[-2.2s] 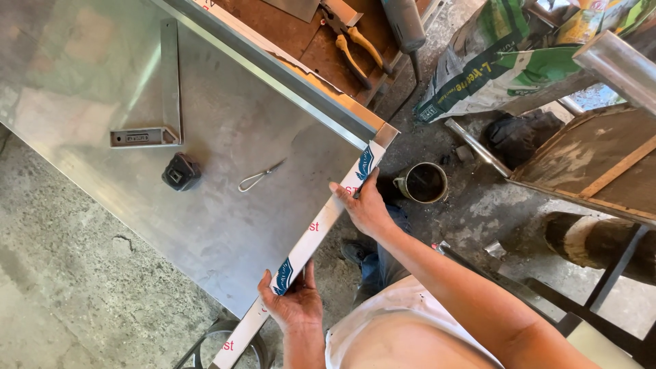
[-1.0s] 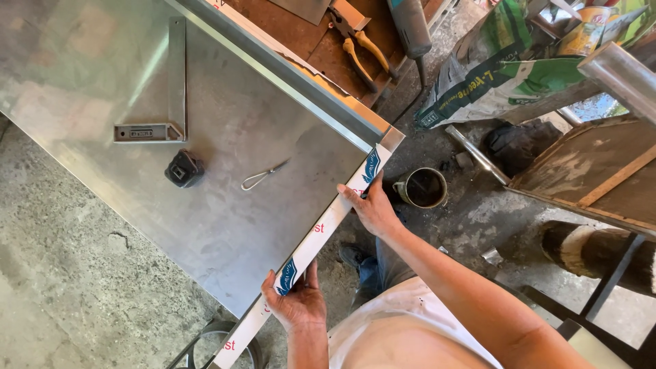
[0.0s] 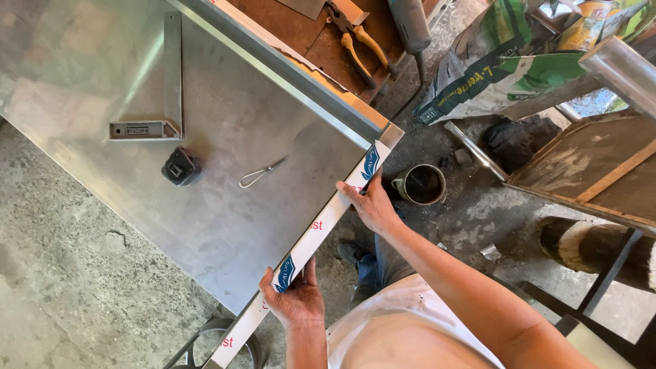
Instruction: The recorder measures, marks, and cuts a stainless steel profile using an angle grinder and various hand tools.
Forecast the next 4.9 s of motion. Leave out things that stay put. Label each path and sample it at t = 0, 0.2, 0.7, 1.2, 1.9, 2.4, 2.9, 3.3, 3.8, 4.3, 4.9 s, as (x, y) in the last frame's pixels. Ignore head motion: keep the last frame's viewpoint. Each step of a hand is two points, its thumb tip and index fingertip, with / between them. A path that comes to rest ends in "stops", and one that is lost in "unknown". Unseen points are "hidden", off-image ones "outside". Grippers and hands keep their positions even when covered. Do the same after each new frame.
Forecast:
left hand: (265, 270)/(282, 258) (266, 270)/(281, 259) (265, 270)/(281, 259) (263, 269)/(280, 259) (263, 267)/(279, 256) (262, 267)/(278, 256) (255, 265)/(270, 252) (253, 261)/(268, 252) (254, 260)/(270, 251) (255, 259)/(271, 250) (261, 264)/(277, 254)
right hand: (339, 185)/(368, 158) (340, 186)/(369, 158) (342, 185)/(370, 159) (386, 152)/(404, 123) (386, 153)/(400, 124) stops

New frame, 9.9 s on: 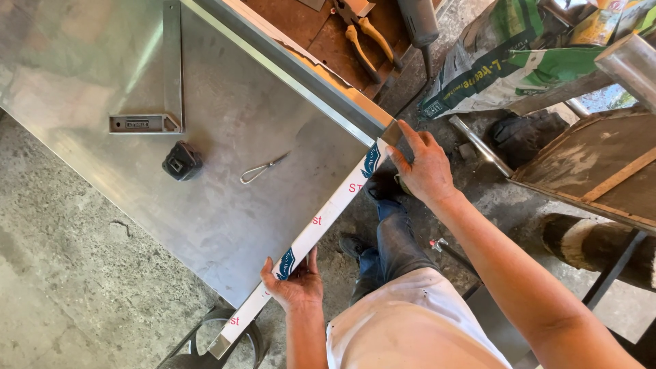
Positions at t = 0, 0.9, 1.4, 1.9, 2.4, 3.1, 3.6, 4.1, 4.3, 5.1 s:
steel profile with white printed film: (303, 243) (305, 243) (319, 233) (330, 231) (332, 236) (338, 236) stops
left hand: (265, 260)/(287, 248) (268, 260)/(289, 247) (276, 259)/(293, 244) (285, 259)/(293, 241) (289, 262)/(299, 246) (292, 265)/(301, 249) (296, 268)/(300, 252) (295, 269)/(295, 256) stops
right hand: (388, 151)/(403, 119) (389, 151)/(412, 120) (393, 143)/(386, 147) (404, 150)/(393, 147) (404, 153)/(395, 152) (403, 163)/(396, 155) (404, 164)/(397, 159) (405, 166)/(396, 161) (409, 162)/(399, 161) (427, 144)/(412, 158)

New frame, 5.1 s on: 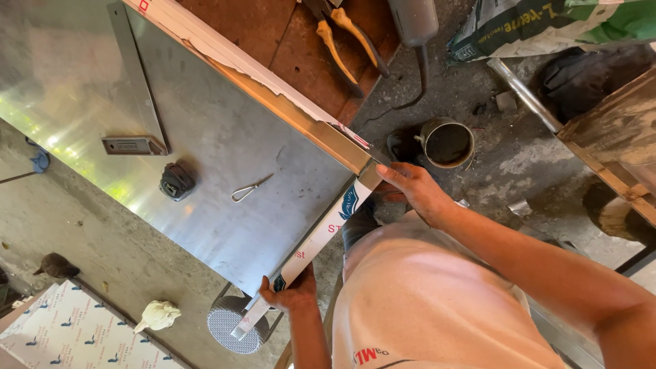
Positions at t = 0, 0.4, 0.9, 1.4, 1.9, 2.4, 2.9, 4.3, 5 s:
right hand: (384, 166)/(380, 170) (384, 165)/(386, 164) (384, 165)/(390, 164) (383, 164)/(399, 148) (385, 183)/(377, 160) (377, 174)/(359, 157) (385, 180)/(358, 160) (380, 180)/(351, 157) (377, 176)/(353, 150)

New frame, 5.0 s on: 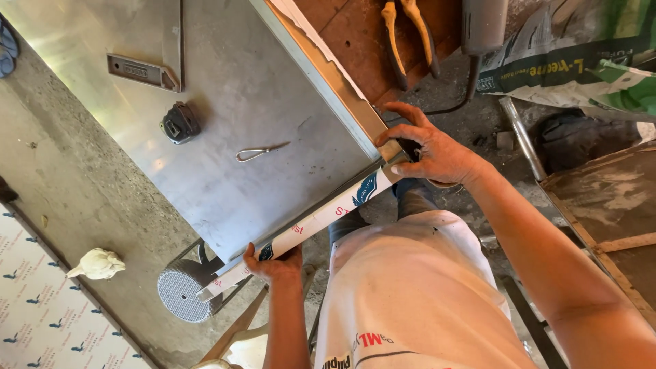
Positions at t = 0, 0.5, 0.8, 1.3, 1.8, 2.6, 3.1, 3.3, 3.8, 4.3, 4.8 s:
steel profile with white printed film: (297, 233) (299, 231) (299, 230) (298, 227) (297, 225) (298, 224) (297, 225) (296, 225) (298, 224) (298, 222) (309, 216)
left hand: (250, 249)/(262, 232) (250, 243)/(263, 226) (251, 242)/(263, 226) (252, 237)/(265, 219) (251, 235)/(262, 221) (252, 235)/(265, 221) (252, 237)/(266, 223) (250, 236)/(263, 222) (251, 235)/(261, 223) (254, 235)/(265, 224) (263, 230)/(275, 220)
right hand: (396, 174)/(379, 143) (397, 175)/(381, 143) (398, 174)/(382, 142) (392, 173)/(385, 140) (395, 165)/(386, 135) (399, 178)/(385, 134) (411, 169)/(394, 130) (406, 158)/(401, 115) (408, 182)/(409, 151) (401, 163)/(400, 151) (408, 159)/(403, 155)

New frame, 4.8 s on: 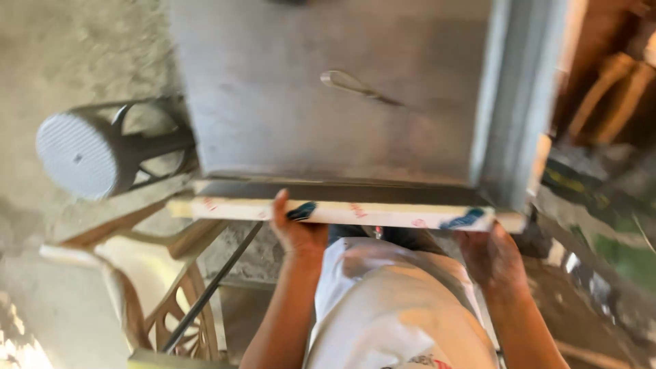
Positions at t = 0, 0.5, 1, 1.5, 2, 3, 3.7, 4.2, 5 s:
steel profile with white printed film: (345, 211) (358, 215) (358, 213) (363, 210) (357, 217) (366, 222) (362, 221) (364, 220) (378, 230)
left hand: (282, 193)/(294, 185) (251, 204)/(275, 185) (240, 199)/(257, 184) (243, 202)/(253, 198) (218, 206)/(241, 181) (222, 214)/(234, 178) (221, 212)/(235, 179) (219, 210)/(236, 176) (230, 216)/(246, 185)
right hand: (495, 229)/(481, 216) (488, 228)/(477, 207) (490, 225)/(479, 205) (508, 218)/(489, 211) (488, 228)/(480, 227) (494, 231)/(486, 217) (487, 230)/(479, 222) (493, 230)/(491, 214) (522, 239)/(509, 226)

